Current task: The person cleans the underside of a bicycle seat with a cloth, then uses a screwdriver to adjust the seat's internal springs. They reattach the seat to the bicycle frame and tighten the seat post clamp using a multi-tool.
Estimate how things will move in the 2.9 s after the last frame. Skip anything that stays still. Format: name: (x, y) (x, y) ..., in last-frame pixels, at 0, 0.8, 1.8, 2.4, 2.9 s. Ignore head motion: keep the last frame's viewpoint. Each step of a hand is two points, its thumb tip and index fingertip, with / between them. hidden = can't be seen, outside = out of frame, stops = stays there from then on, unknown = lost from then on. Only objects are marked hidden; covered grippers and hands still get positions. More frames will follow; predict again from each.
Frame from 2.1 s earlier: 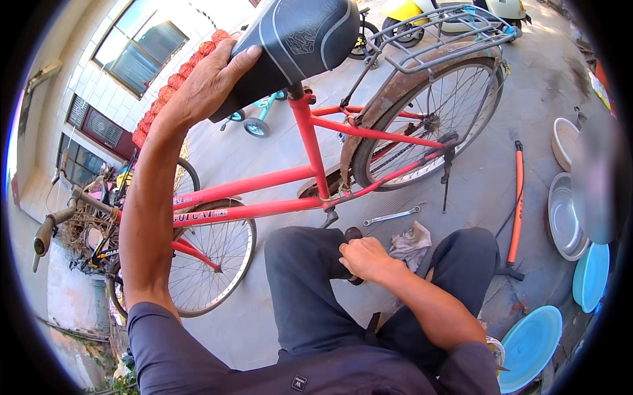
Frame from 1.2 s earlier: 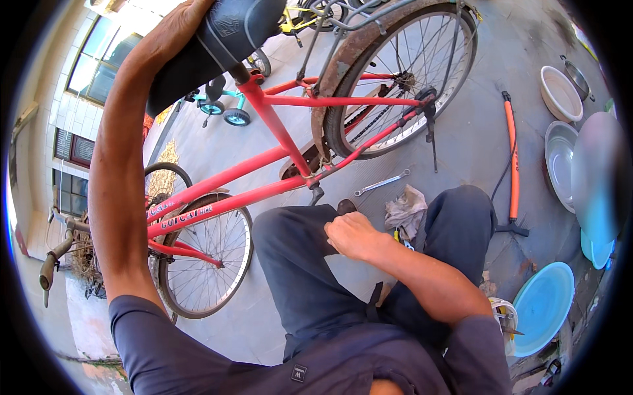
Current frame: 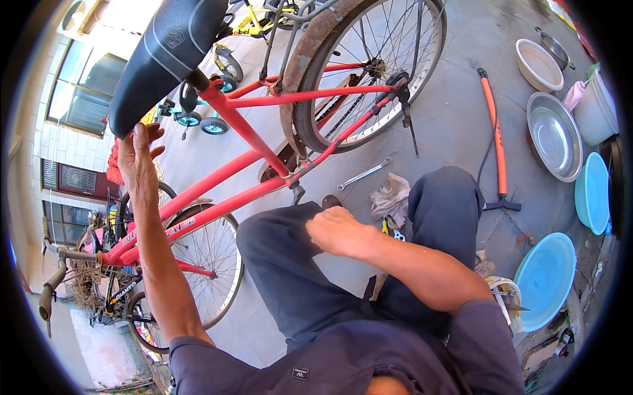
left hand: (138, 121)/(146, 115) (227, 129)/(237, 125) (236, 125)/(243, 123) (249, 120)/(246, 122) (234, 129)/(242, 127)
right hand: (326, 235)/(326, 236) (315, 237)/(320, 238) (494, 152)/(494, 155) (374, 171)/(375, 157) (384, 188)/(382, 173)

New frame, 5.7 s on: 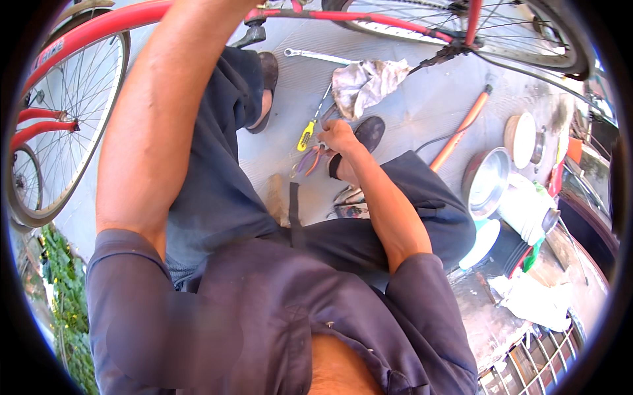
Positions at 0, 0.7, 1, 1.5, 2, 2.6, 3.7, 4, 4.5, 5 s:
silver multi-hole wrench: (323, 144) outside outside outside outside outside outside outside outside outside
right hand: (318, 135)/(322, 135) (447, 31)/(407, 11) (484, 43)/(451, 5) outside outside outside outside (375, 5)/(357, 11) outside outside

